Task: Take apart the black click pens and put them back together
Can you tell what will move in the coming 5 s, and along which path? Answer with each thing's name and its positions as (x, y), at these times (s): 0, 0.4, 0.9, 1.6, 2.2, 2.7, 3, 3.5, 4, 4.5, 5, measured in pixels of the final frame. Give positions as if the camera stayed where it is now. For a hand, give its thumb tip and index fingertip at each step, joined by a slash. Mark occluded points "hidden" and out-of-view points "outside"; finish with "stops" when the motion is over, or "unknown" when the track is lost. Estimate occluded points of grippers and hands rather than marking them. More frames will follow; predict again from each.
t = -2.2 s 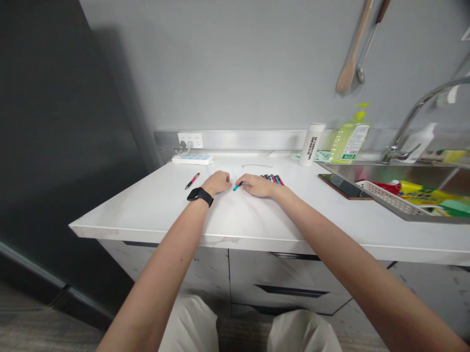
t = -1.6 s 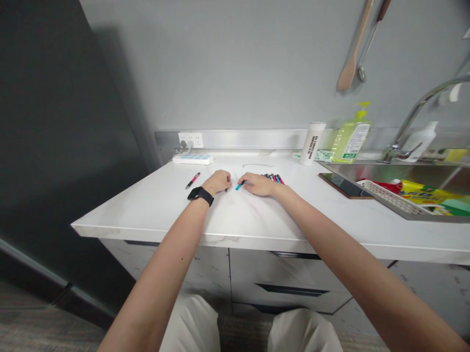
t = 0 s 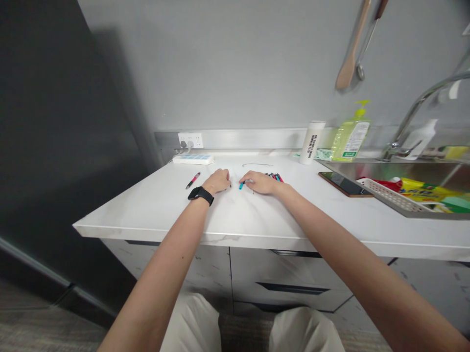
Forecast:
black pen grip tip: (230, 186) hidden hidden (232, 177) (237, 176) stops
left hand: (228, 183)/(229, 181) (231, 184)/(232, 185) (231, 183)/(232, 181) (227, 179)/(232, 175) (235, 179)/(237, 173) stops
right hand: (247, 183)/(239, 183) (255, 182)/(243, 181) (242, 184)/(236, 184) (240, 180)/(238, 182) (248, 174)/(243, 175) (246, 173)/(240, 170) (248, 171)/(242, 168) (254, 184)/(257, 179) (253, 181)/(257, 179) (253, 185)/(257, 181) (248, 184)/(254, 181)

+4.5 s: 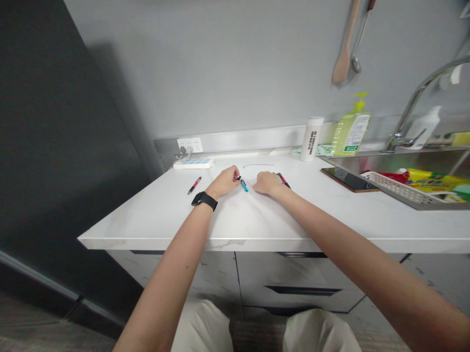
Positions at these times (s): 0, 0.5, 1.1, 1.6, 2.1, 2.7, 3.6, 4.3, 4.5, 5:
white pen refill: hidden hidden (258, 152) (258, 155) (251, 164) (248, 167) hidden (250, 175) (250, 171) (247, 175)
left hand: (236, 182)/(239, 177) (236, 183)/(238, 178) (236, 181)/(240, 177) (238, 179)/(242, 176) (239, 179)/(242, 175) (239, 180)/(241, 175) (228, 186)/(228, 181) (243, 180)/(243, 179) (245, 178)/(244, 178) (240, 175)/(242, 176)
right hand: (255, 186)/(259, 182) (250, 186)/(256, 182) (258, 156)/(254, 158) (255, 159)/(256, 159) (249, 165)/(250, 165) (249, 163)/(250, 164) (252, 186)/(241, 184) (247, 180)/(246, 172) (245, 178)/(246, 171) (253, 181)/(244, 175)

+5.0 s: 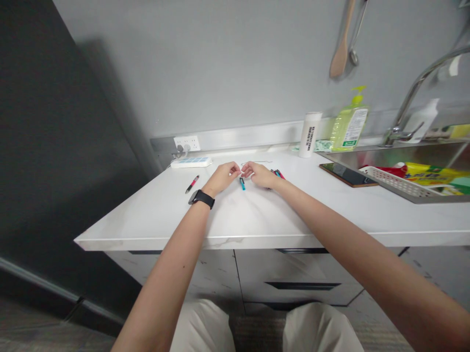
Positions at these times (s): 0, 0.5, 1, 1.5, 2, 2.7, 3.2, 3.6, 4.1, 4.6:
teal click pen barrel: (242, 183) (242, 183) (243, 172) stops
left hand: (238, 173)/(240, 174) (236, 173)/(239, 173) (232, 169)/(234, 170) (233, 166)/(237, 165) (235, 167)/(239, 165) (238, 173)/(240, 172) (239, 175)/(241, 175) (240, 176)/(242, 176) (238, 176)/(239, 175) (225, 186)/(225, 185)
right hand: (250, 179)/(242, 172) (245, 184)/(242, 183) (247, 174)/(244, 173) (244, 172)/(240, 172) (242, 173)/(241, 175) (246, 168)/(246, 169) (249, 167)/(247, 164) (248, 166)/(246, 166) (246, 168)/(248, 166) (247, 174)/(244, 170)

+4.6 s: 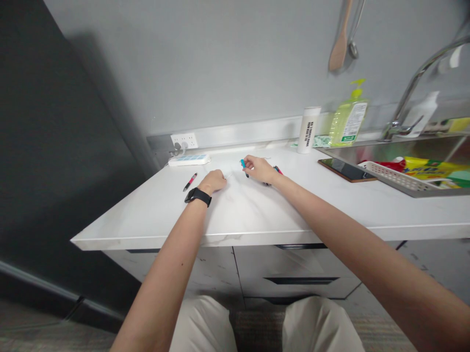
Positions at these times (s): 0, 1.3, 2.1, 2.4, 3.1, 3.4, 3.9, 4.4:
white pen refill: hidden (227, 159) (228, 162) (231, 158) (234, 165) stops
left hand: (223, 183)/(224, 182) (228, 167)/(227, 149) (229, 170)/(231, 150) (225, 169)/(231, 166) (223, 172)/(229, 171) (223, 173)/(230, 171) (222, 173)/(229, 172) (226, 170)/(232, 167)

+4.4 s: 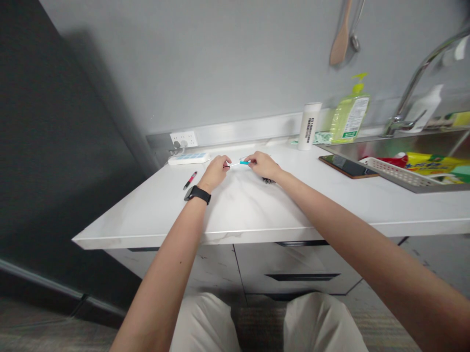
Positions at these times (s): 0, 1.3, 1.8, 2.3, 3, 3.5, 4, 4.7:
teal click pen barrel: (247, 163) (247, 154) stops
black pen grip tip: (228, 165) (242, 170) stops
left hand: (226, 168)/(231, 165) (246, 171)/(245, 172) stops
right hand: (251, 164)/(243, 162) (245, 156)/(245, 148) (243, 155)/(246, 149) (243, 153)/(242, 155) (241, 155)/(242, 158) (240, 157)/(241, 162) (241, 154)/(239, 159) (239, 154)/(245, 159)

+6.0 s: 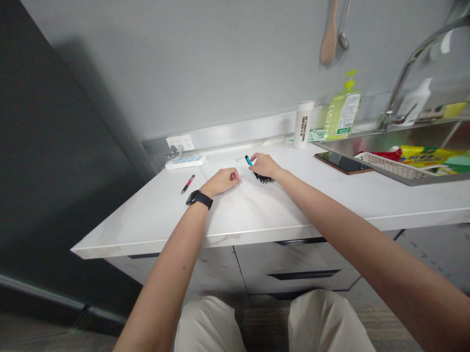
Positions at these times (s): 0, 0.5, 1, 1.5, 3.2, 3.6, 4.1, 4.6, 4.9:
teal click pen barrel: (249, 161) (250, 170) (250, 170) (249, 171) (254, 171) stops
left hand: (240, 182)/(237, 182) (240, 182)/(238, 183) (239, 182)/(237, 183) (239, 183)/(237, 184) (256, 186)/(259, 180) (256, 186)/(260, 180) (255, 186)/(261, 180) (255, 187)/(259, 178) (247, 184)/(248, 177)
right hand: (251, 168)/(250, 161) (253, 174)/(252, 173) (254, 173)/(253, 173) (253, 176)/(252, 172) (263, 165)/(260, 165) (259, 167)/(254, 168) stops

